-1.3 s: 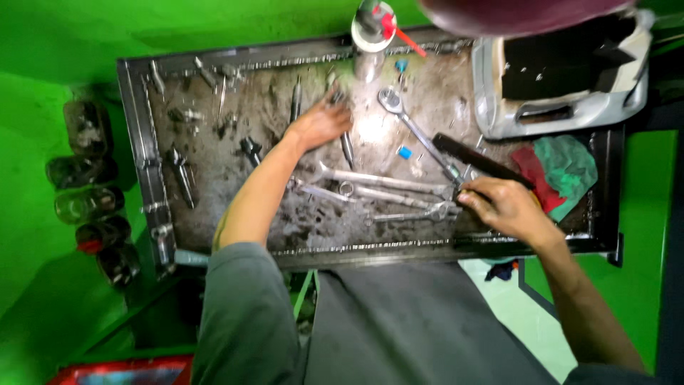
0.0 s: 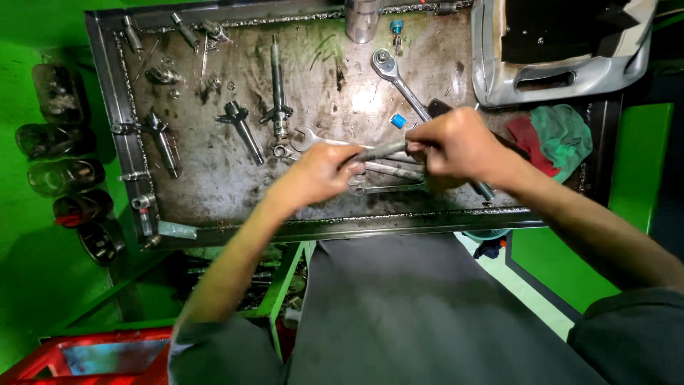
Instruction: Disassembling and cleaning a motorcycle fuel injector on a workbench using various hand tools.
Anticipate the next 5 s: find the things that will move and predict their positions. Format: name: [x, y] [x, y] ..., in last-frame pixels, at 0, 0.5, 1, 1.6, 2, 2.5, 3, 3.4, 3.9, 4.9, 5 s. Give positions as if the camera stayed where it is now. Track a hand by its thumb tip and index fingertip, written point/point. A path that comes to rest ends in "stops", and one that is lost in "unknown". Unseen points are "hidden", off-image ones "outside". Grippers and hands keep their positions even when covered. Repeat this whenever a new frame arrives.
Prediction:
dark cylindrical metal fuel injector: [361, 157] [377, 168] [401, 185] [383, 177] [394, 176] [402, 168] [413, 168] [411, 169] [410, 174] [393, 173] [398, 170]
folded piece of dark sandpaper: [438, 171] [446, 180] [475, 198] [449, 199] [452, 200] [455, 201] [459, 203] [455, 204] [453, 208] [458, 197] [462, 185]
left hand: [353, 171]/[365, 161] [367, 182]/[372, 173] [389, 193]/[394, 190] [373, 199]/[380, 188] [388, 188]/[392, 178] [377, 184]/[396, 165] [380, 177]/[408, 155] [383, 180]/[403, 161] [372, 184]/[413, 160] [394, 187]/[402, 166] [396, 187]/[402, 166]
right hand: [420, 163]/[414, 153] [431, 160]/[423, 155] [454, 174]/[445, 172] [435, 184]/[432, 178] [443, 189]/[436, 170] [448, 174]/[442, 177] [460, 179]/[462, 186] [457, 182]/[455, 191] [450, 184]/[444, 185] [442, 177]/[437, 176] [457, 186]/[439, 164]

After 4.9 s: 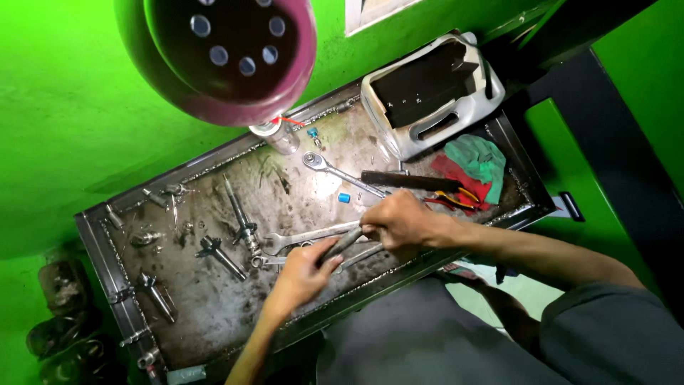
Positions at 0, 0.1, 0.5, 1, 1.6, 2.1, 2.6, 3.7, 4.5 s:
dark cylindrical metal fuel injector: [335, 249] [336, 246] [334, 240] [321, 234] [342, 241] [342, 241] [340, 242] [334, 243] [333, 243]
folded piece of dark sandpaper: [398, 247] [393, 237] [390, 226] [388, 209] [380, 188] stops
left hand: [337, 261]/[340, 241] [339, 261]/[340, 241] [338, 251]/[342, 233] [327, 247]/[324, 231] [349, 251]/[346, 239] [354, 247]/[352, 248] stops
right hand: [376, 237]/[373, 236] [384, 241]/[369, 227] [378, 220]/[365, 220] [376, 198]/[375, 194] [360, 224]/[356, 213] [346, 215]/[346, 211] [342, 216]/[343, 212] [322, 215]/[325, 209] [323, 214]/[325, 210]

